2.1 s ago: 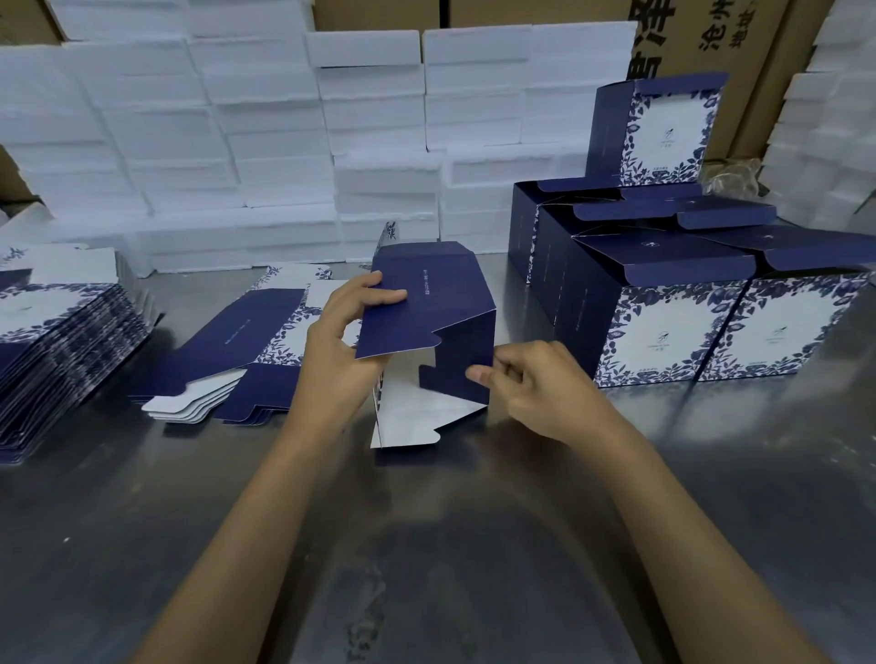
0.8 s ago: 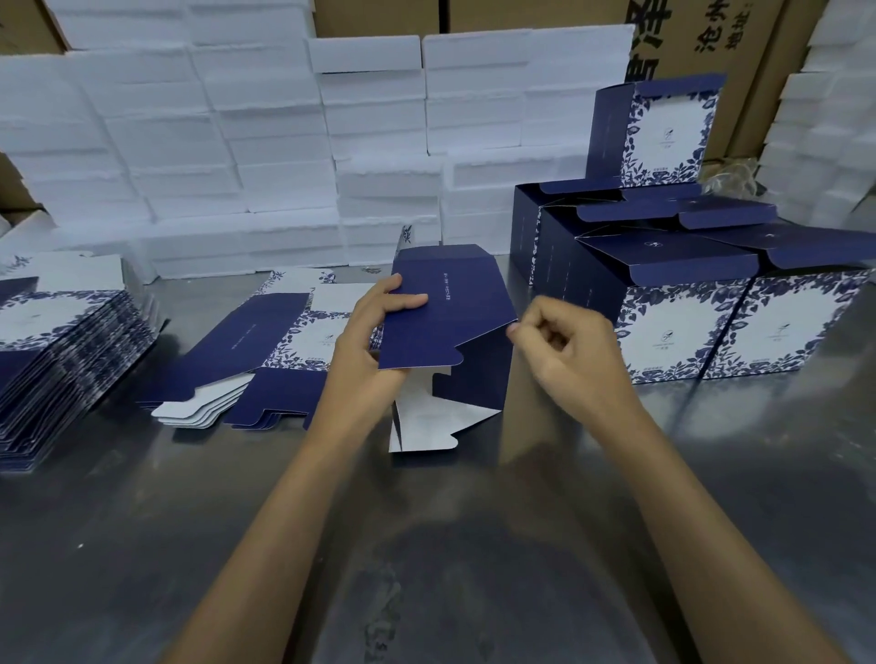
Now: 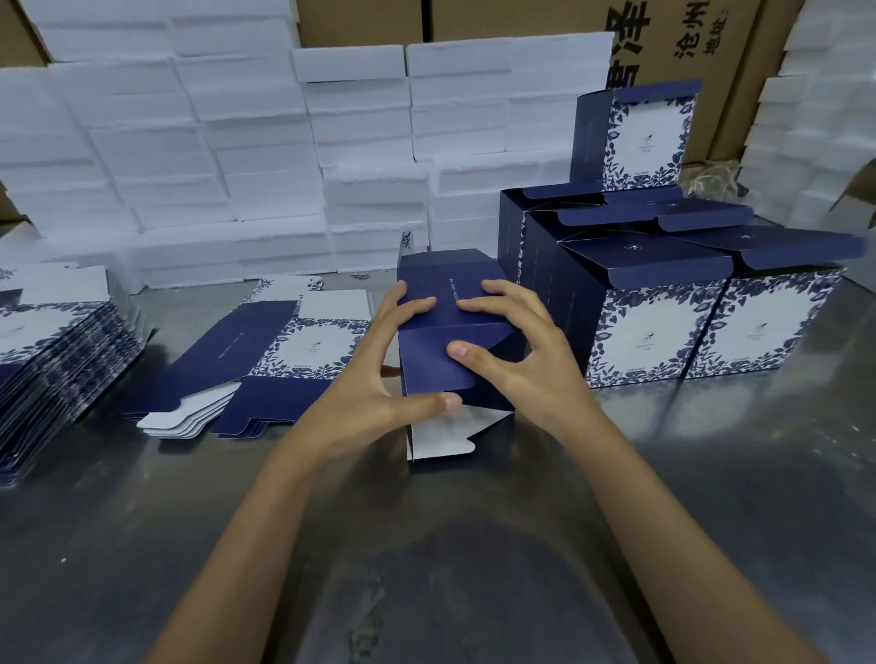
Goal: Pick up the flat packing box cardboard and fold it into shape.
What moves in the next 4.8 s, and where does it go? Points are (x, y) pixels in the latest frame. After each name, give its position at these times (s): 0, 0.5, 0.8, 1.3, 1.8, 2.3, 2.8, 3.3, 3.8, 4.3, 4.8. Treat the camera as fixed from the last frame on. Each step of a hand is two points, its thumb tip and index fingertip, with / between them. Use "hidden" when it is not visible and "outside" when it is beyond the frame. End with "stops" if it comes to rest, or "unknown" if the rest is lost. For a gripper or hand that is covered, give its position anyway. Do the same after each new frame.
navy floral packing box: (456, 342) (466, 341) (463, 339) (464, 340) (465, 339) (466, 338) (421, 305) (450, 332) (449, 340) stops
left hand: (461, 404)/(441, 299) (464, 330)/(461, 310) (454, 332)/(453, 319) (452, 333)/(453, 316) (446, 331)/(446, 314) (441, 335)/(446, 310) (384, 340)/(373, 304) (438, 408)/(445, 435) (442, 343)/(440, 308) (443, 340)/(443, 313) (453, 330)/(454, 316)
right hand: (453, 348)/(460, 307) (468, 338)/(467, 311) (468, 333)/(464, 321) (472, 332)/(468, 316) (478, 333)/(473, 316) (483, 334)/(480, 301) (502, 301)/(482, 279) (467, 341)/(464, 301) (468, 349)/(460, 307) (462, 346)/(459, 316) (462, 335)/(467, 323)

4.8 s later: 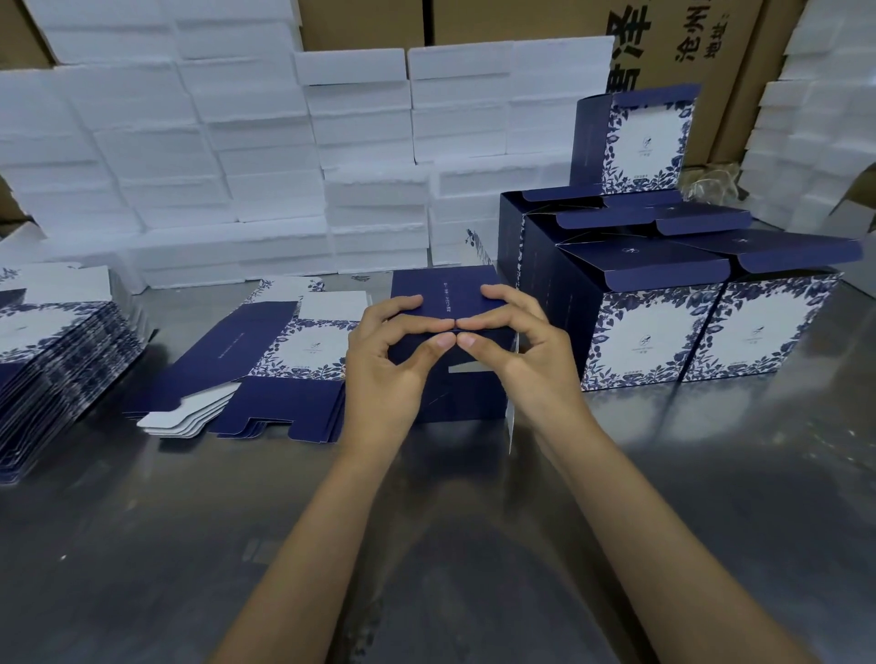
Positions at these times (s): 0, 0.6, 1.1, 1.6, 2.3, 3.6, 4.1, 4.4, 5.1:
navy floral packing box: (450, 344) (455, 343) (456, 342) (456, 339) (465, 341) (450, 347) (459, 348) (460, 350) (473, 353)
left hand: (450, 332)/(450, 318) (438, 337)/(440, 311) (429, 334)/(437, 317) (419, 330)/(426, 312) (432, 332)/(439, 315) (393, 300)/(341, 269) (405, 316)/(396, 332) (404, 313)/(389, 334) (413, 300)/(392, 323)
right hand: (460, 338)/(463, 325) (470, 338)/(469, 319) (482, 334)/(473, 323) (519, 356)/(498, 292) (477, 349)/(497, 312) (517, 350)/(513, 298) (484, 309)/(503, 279) (481, 324)/(490, 279) (504, 324)/(512, 259)

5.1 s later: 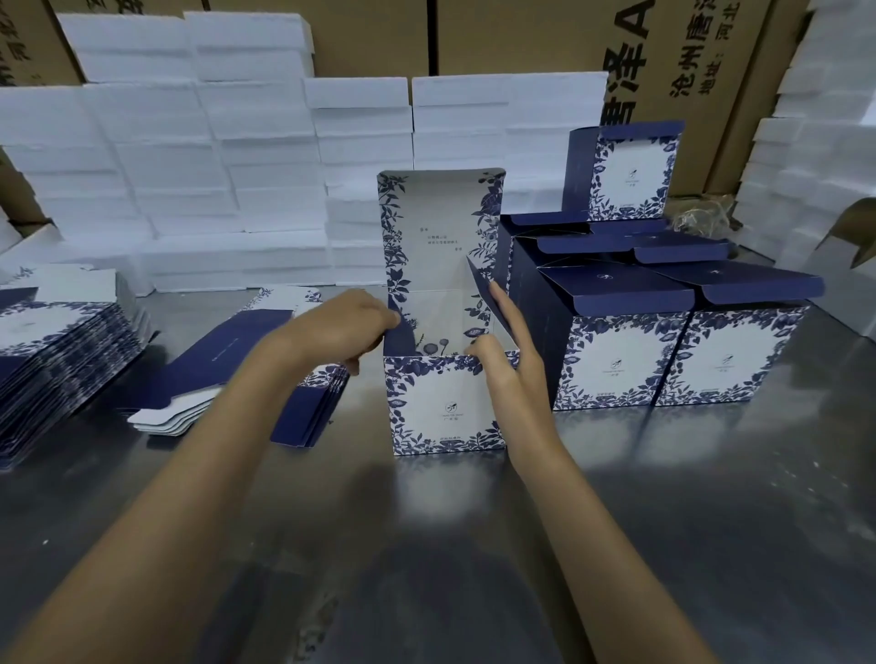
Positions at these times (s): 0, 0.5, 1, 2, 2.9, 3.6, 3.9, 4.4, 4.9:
navy floral packing box: (446, 367) (445, 363) (442, 363) (437, 380) (435, 381) (442, 398) (444, 405) stops
left hand: (395, 314)/(371, 335) (394, 296)/(373, 315) (414, 318)/(399, 316) (391, 335)/(399, 320) (387, 336)/(387, 310) (382, 329)/(384, 316) (420, 301)/(428, 310) (416, 301)/(412, 321) (397, 306)/(394, 326)
right hand: (474, 341)/(486, 279) (477, 340)/(478, 286) (481, 307)/(472, 284) (478, 329)/(528, 347) (477, 305)/(503, 324) (484, 322)/(472, 304) (441, 307)/(438, 318) (443, 306)/(441, 328) (462, 308)/(473, 317)

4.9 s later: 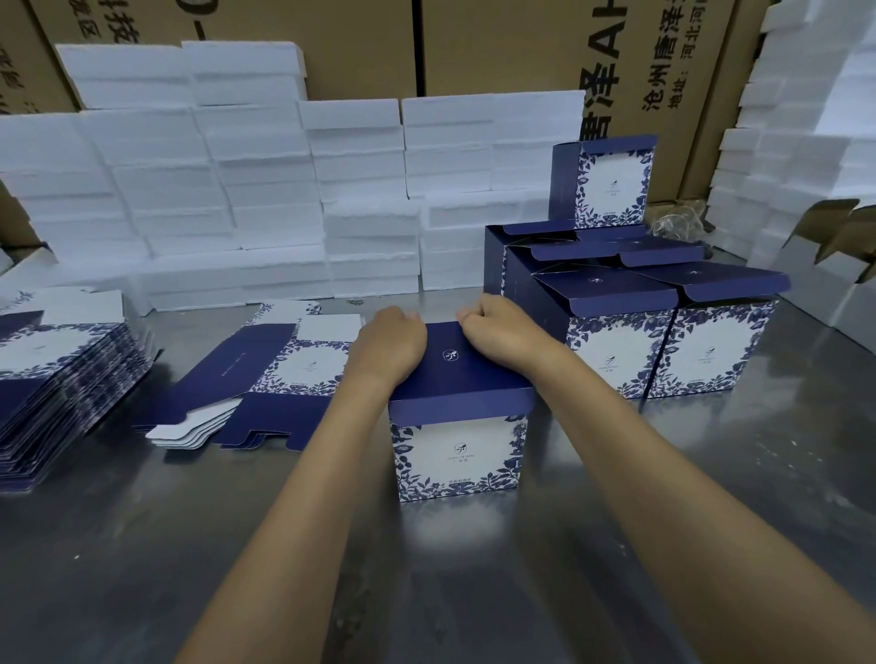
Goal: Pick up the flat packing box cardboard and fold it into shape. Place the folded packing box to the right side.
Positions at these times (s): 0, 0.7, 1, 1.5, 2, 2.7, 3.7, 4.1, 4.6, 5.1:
navy floral packing box: (458, 408) (459, 390) (458, 395) (455, 389) (459, 390) (502, 160) (534, 179) stops
navy floral packing box: (270, 370) (270, 370) (270, 370) (270, 370) (270, 370) (270, 370) (270, 370) (270, 370) (244, 361) (269, 311)
left hand: (405, 315)/(402, 334) (397, 296)/(395, 284) (452, 378)/(445, 369) (446, 386)/(448, 366) (423, 382)/(428, 362) (491, 203)/(444, 126) (487, 245)/(471, 222) (352, 378)/(296, 344) (315, 357)/(255, 331) (357, 314)/(309, 278)
right hand: (466, 314)/(479, 323) (446, 360)/(454, 348) (457, 390)/(457, 361) (461, 382)/(460, 361) (481, 382)/(474, 360) (528, 165)/(541, 147) (488, 228)/(484, 210) (416, 393)/(410, 377) (417, 399)/(407, 380) (404, 355)/(387, 358)

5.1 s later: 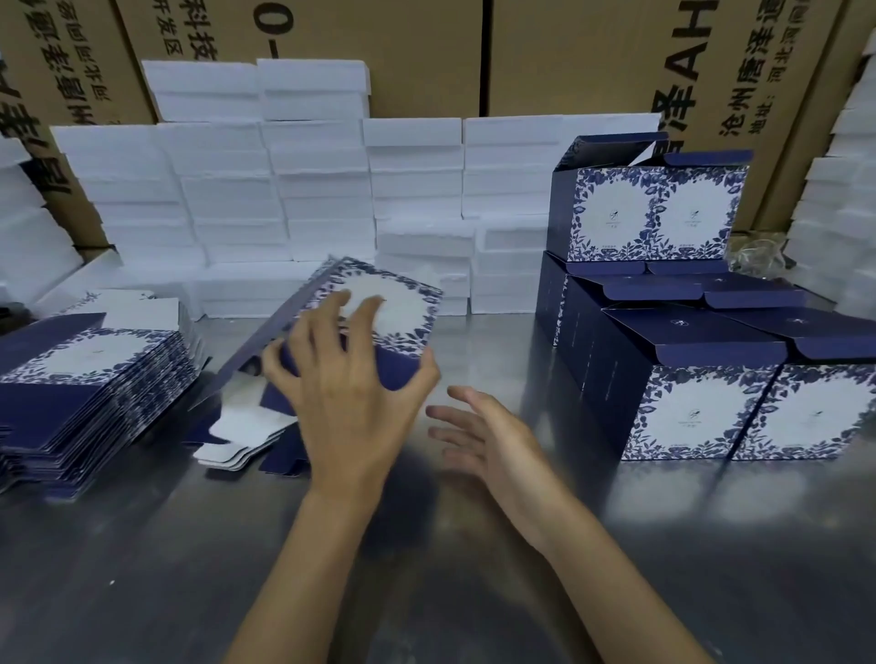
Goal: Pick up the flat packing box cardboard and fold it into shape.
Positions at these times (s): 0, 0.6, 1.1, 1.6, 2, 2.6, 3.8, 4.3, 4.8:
navy floral packing box: (326, 335) (467, 388) (468, 366) (474, 395) (450, 395) (451, 384) (500, 400) (486, 390) (476, 396)
left hand: (419, 346)/(370, 305) (399, 355)/(380, 329) (407, 345)/(444, 355) (448, 393)/(394, 378) (400, 381)/(371, 381) (377, 357)/(385, 380) (488, 468)/(471, 352) (466, 378)/(465, 347) (460, 407)/(463, 367)
right hand: (463, 392)/(442, 392) (547, 391)/(530, 372) (555, 367)/(535, 355) (580, 345)/(539, 367) (534, 401)/(517, 397) (545, 396)/(523, 412) (587, 360)/(545, 367) (508, 410)/(520, 353) (503, 446)/(522, 429)

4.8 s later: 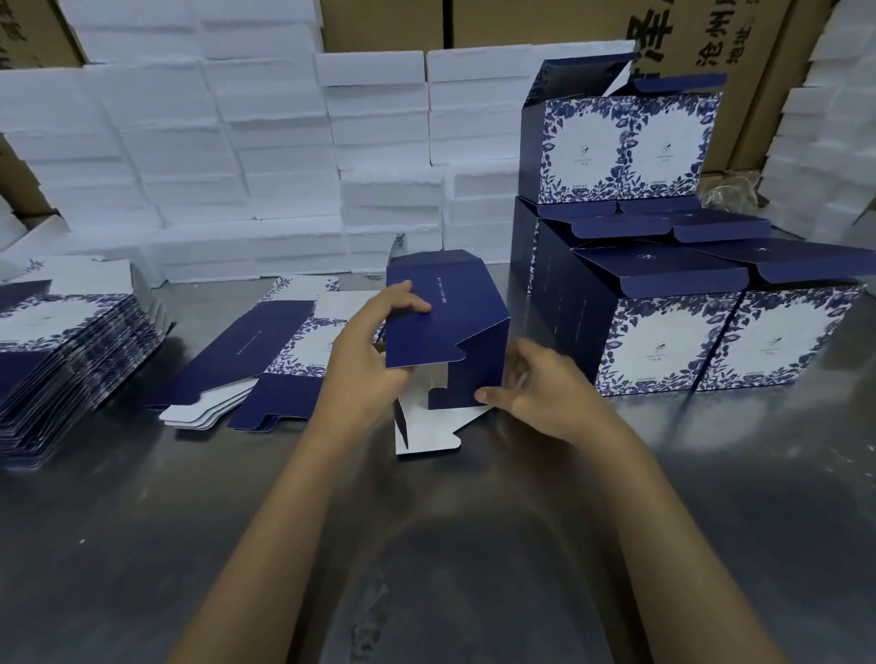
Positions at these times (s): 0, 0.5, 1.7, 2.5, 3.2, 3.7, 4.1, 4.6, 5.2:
navy floral packing box: (445, 342) (441, 343) (444, 341) (460, 344) (464, 343) (462, 342) (459, 342) (436, 299) (456, 324)
left hand: (426, 352)/(427, 311) (423, 354)/(418, 319) (428, 351)/(425, 312) (452, 340)/(449, 316) (444, 332)/(450, 314) (433, 338)/(440, 309) (431, 338)/(428, 292) (383, 315)/(379, 299) (487, 403)/(498, 410)
right hand: (474, 391)/(492, 373) (481, 399)/(512, 410) (486, 314)/(487, 294) (464, 339)/(463, 314) (471, 334)/(465, 318) (479, 334)/(471, 315) (484, 327)/(478, 287) (505, 322)/(486, 320) (482, 328)/(479, 285)

